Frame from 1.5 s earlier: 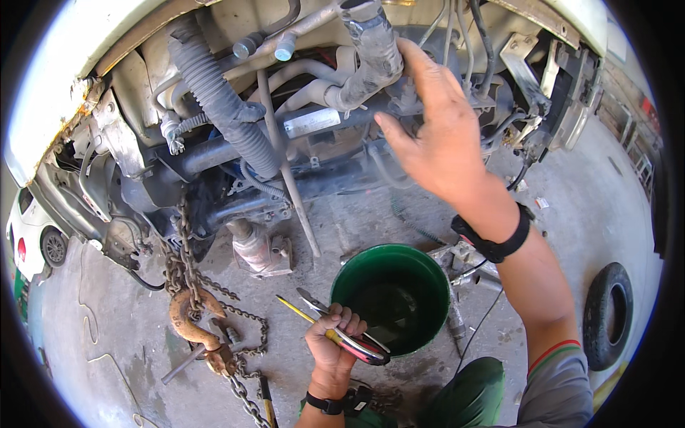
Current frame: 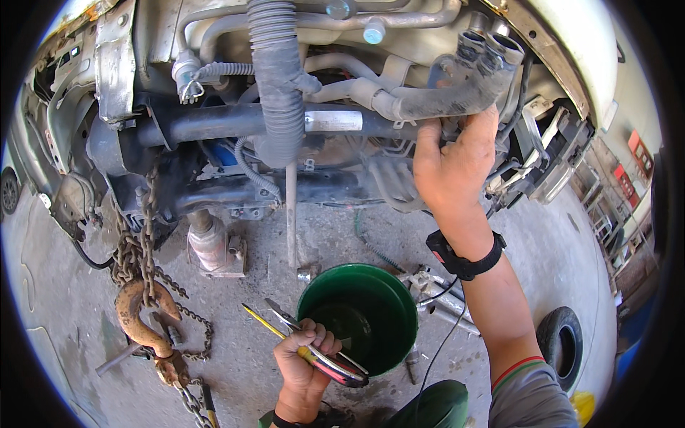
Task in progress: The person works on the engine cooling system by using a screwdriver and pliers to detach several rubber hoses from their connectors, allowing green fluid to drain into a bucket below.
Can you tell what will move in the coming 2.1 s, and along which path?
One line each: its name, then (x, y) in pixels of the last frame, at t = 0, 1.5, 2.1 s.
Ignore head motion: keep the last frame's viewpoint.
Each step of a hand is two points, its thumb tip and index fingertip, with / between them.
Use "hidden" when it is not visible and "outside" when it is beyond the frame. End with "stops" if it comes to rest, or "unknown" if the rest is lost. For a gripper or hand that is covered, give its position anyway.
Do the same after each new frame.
pliers and yellow screwdriver bunch: (314, 351) (319, 343) (328, 338)
left hand: (311, 333)/(307, 337) (315, 327)/(311, 331) (330, 321)/(323, 327)
right hand: (438, 120)/(465, 78) (436, 122)/(455, 87) (437, 123)/(458, 90)

